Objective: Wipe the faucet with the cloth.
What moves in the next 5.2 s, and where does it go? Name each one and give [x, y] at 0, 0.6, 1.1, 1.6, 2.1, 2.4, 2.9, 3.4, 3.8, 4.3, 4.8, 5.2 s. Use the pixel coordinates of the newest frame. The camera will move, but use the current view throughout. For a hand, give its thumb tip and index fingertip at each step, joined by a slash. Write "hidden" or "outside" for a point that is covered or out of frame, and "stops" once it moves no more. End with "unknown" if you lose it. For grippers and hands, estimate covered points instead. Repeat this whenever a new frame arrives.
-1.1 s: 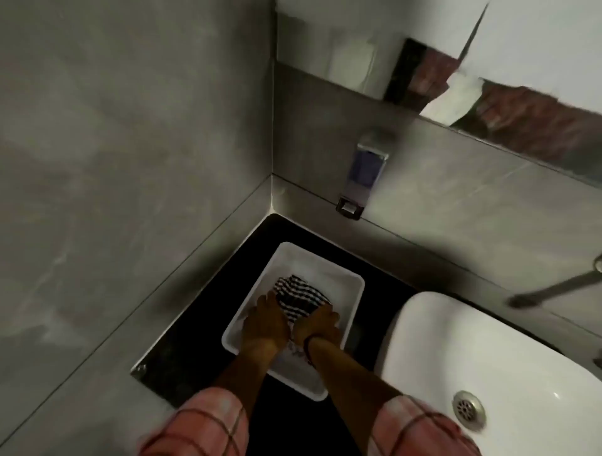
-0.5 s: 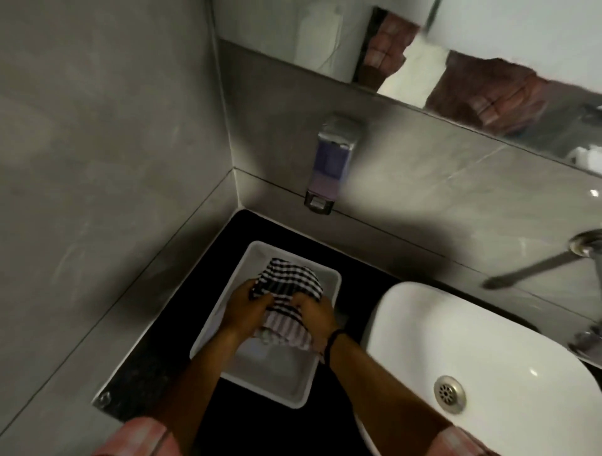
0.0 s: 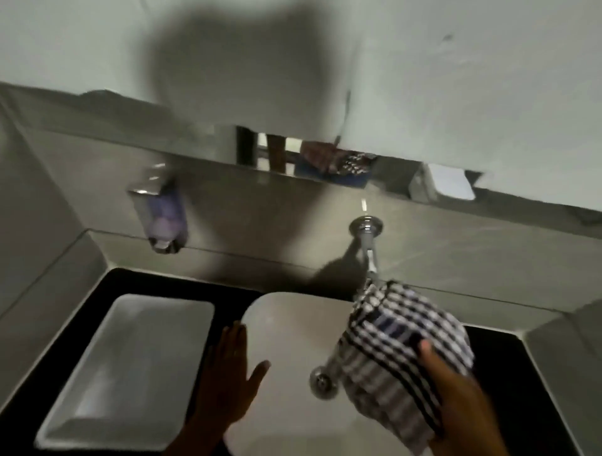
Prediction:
black and white checked cloth: [400, 357] [362, 238] [365, 231] [350, 255] [358, 239] [333, 241] [361, 236] [360, 248] [360, 265] [359, 266] [361, 278] [358, 255]
left hand: [264, 360]/[236, 324] [263, 361]/[240, 326] [265, 351]/[242, 333] [266, 347]/[244, 324] [264, 352]/[244, 326] [262, 357]/[241, 326] [262, 353]/[246, 323] [267, 351]/[243, 341] [267, 350]/[245, 345] [267, 349]/[245, 342] [268, 352]/[246, 336] [267, 354]/[248, 337]
right hand: [409, 337]/[404, 320] [337, 252]/[350, 222] [343, 252]/[370, 230] [382, 238]/[342, 245] [347, 270]/[348, 245] [340, 260]/[352, 257] [358, 260]/[355, 233] [357, 241]/[353, 244] [360, 260]/[363, 268] [360, 259]/[366, 266] [364, 281]/[363, 274] [366, 241]/[367, 249]

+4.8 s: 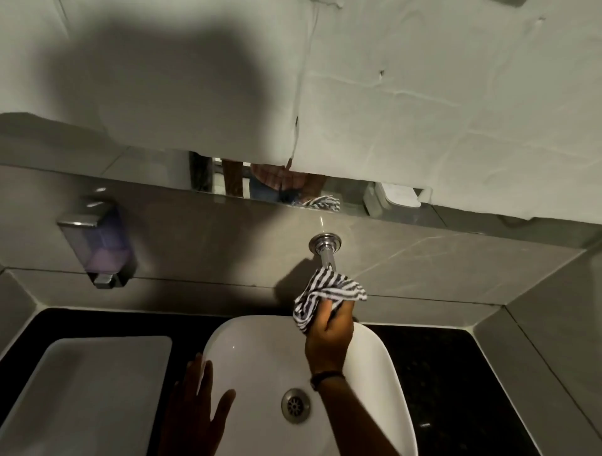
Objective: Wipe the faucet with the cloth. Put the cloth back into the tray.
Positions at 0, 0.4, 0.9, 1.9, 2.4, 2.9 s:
black and white checked cloth: [325, 295] [321, 272] [325, 305] outside [80, 414] [94, 411]
left hand: [234, 385]/[209, 369] [234, 386]/[211, 369] [232, 387]/[210, 371] outside/[66, 449] [56, 433]/[70, 388] [69, 435]/[81, 382]
right hand: [328, 298]/[327, 291] [327, 258]/[329, 265] [326, 311]/[333, 296] [179, 391]/[125, 442] [104, 423]/[109, 397] unknown

